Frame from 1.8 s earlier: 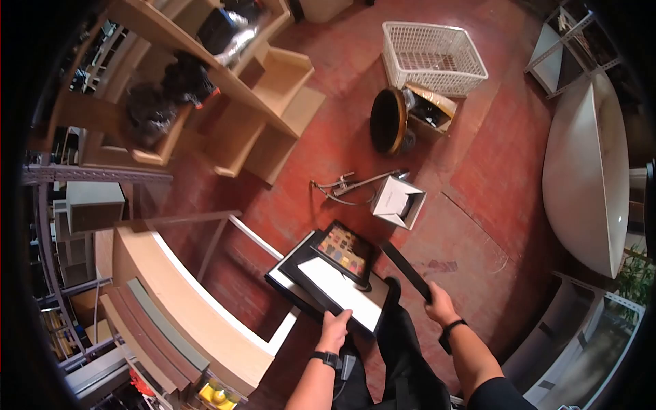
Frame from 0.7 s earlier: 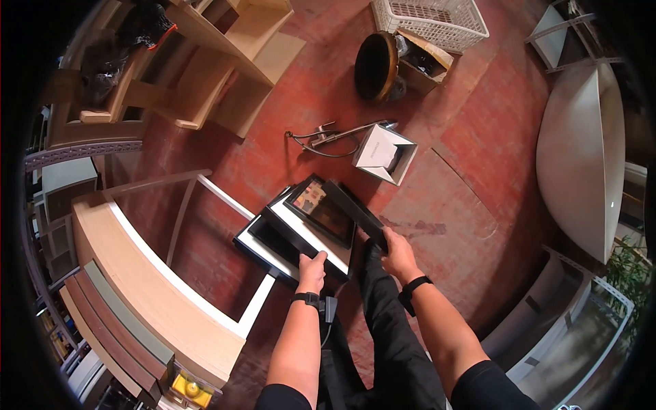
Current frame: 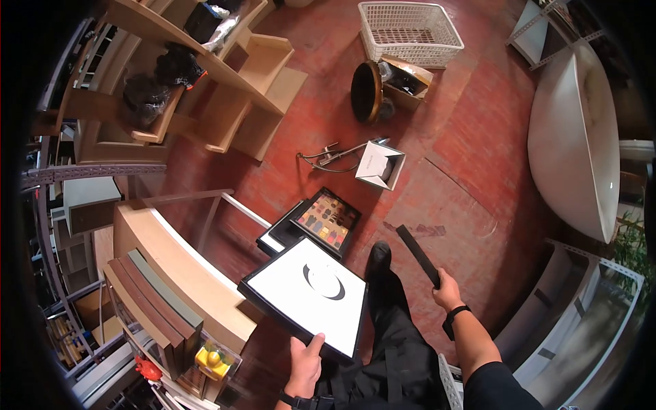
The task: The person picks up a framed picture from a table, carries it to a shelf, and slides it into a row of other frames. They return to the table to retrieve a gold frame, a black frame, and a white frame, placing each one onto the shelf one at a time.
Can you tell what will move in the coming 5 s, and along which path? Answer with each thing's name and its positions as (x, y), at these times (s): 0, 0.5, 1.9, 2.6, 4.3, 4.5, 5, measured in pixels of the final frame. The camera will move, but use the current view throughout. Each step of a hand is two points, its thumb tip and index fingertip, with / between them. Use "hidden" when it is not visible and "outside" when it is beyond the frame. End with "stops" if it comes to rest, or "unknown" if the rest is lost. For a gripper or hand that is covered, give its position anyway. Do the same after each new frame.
small black picture frame with pale print: (418, 256) (436, 318) hidden outside hidden hidden hidden
black frame with white letter C print: (308, 295) (321, 348) hidden outside hidden hidden hidden
left hand: (323, 336)/(312, 318) (321, 384)/(318, 366) unknown
right hand: (437, 286)/(438, 275) (437, 348)/(444, 335) unknown

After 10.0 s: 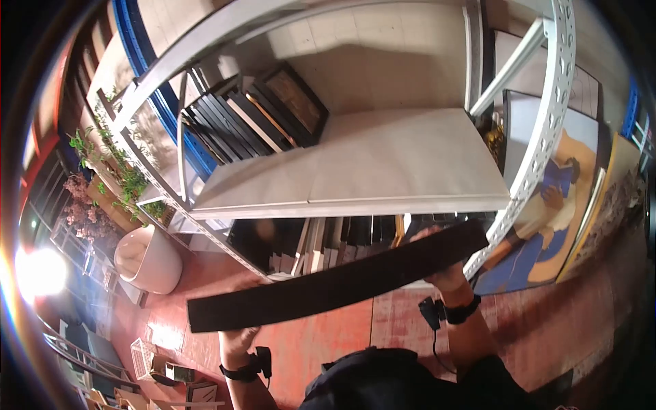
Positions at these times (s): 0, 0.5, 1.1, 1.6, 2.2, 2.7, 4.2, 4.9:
black frame with white letter C print: (338, 287) (291, 272) (225, 226) (199, 225) (164, 282) (184, 315) (306, 103) (292, 83)
left hand: (258, 328)/(245, 294) (229, 341)/(219, 324) (182, 309)/(185, 286) (152, 323)/(156, 303) (146, 363)/(148, 353) (164, 358)/(162, 341) (209, 294)/(209, 292) (224, 268)/(223, 266)
right hand: (416, 272)/(416, 235) (363, 245)/(370, 212) (331, 298)/(330, 243) (375, 292)/(377, 254) (334, 291)/(336, 261) (254, 313)/(245, 271) (298, 88)/(317, 83) (285, 90)/(296, 82)

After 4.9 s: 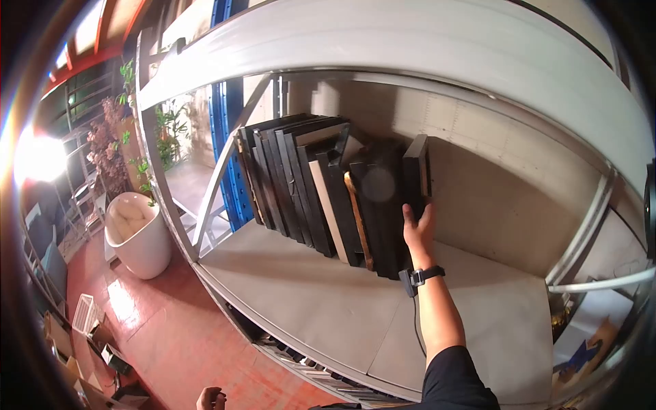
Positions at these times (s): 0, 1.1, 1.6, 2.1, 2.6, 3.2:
black frame with white letter C print: (416, 195) (410, 209) (408, 208) (405, 211) (405, 217) (405, 217)
left hand: (222, 395)/(220, 388) (225, 407)/(224, 401) outside/(227, 409) outside outside outside
right hand: (406, 204)/(422, 196) (393, 244)/(409, 231) (394, 255)/(416, 239) (389, 279)/(413, 266) (327, 322)/(353, 293) (373, 299)/(403, 284)

